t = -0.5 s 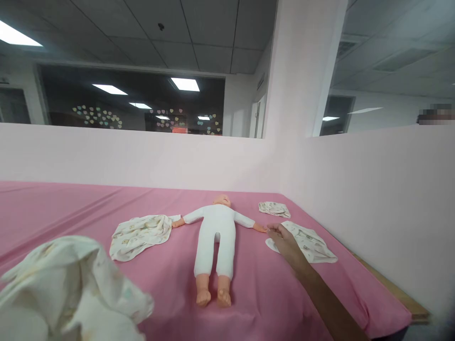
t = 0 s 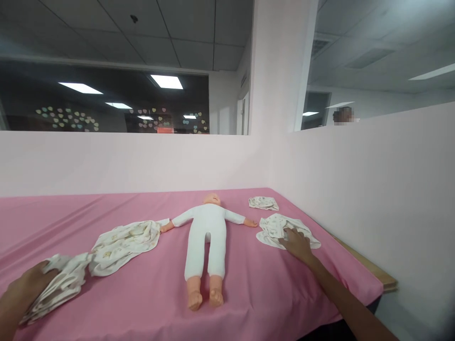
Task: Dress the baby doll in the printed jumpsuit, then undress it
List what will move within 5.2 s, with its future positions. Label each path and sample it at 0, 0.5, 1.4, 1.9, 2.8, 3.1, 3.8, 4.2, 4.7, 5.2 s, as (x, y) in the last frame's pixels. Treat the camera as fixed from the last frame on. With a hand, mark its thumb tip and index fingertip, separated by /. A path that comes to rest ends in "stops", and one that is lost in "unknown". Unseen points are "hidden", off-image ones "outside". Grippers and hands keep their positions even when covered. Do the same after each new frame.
green-print white baby garment: (286, 231) (285, 233) (248, 198) (243, 205) (225, 226) (233, 219) (222, 275) (206, 307) (193, 296) (168, 295)
right hand: (283, 238)/(285, 234) (283, 235)/(280, 222) (270, 135)/(266, 145) (254, 178)/(256, 171) (242, 179)/(231, 182) (252, 165)/(244, 162) (264, 221)/(261, 220) (220, 247)/(219, 252) (242, 231)/(239, 241) (240, 260)/(249, 258)

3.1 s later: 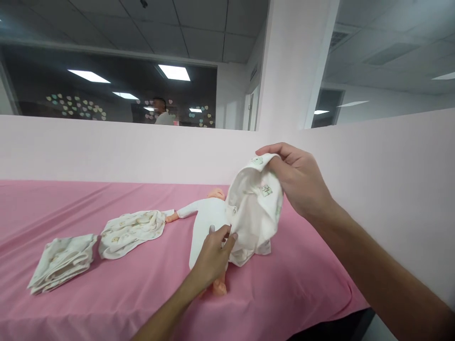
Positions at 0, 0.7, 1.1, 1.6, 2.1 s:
green-print white baby garment: (252, 210) (235, 263) (229, 286) (232, 273) (214, 270)
left hand: (236, 233)/(232, 246) (218, 231)/(214, 239) (229, 238)/(222, 244) (199, 224)/(204, 227) (186, 217)/(195, 214)
right hand: (266, 159)/(257, 156) (271, 217)/(267, 216) (230, 239)/(227, 243) (251, 224)/(249, 235) (249, 253)/(257, 251)

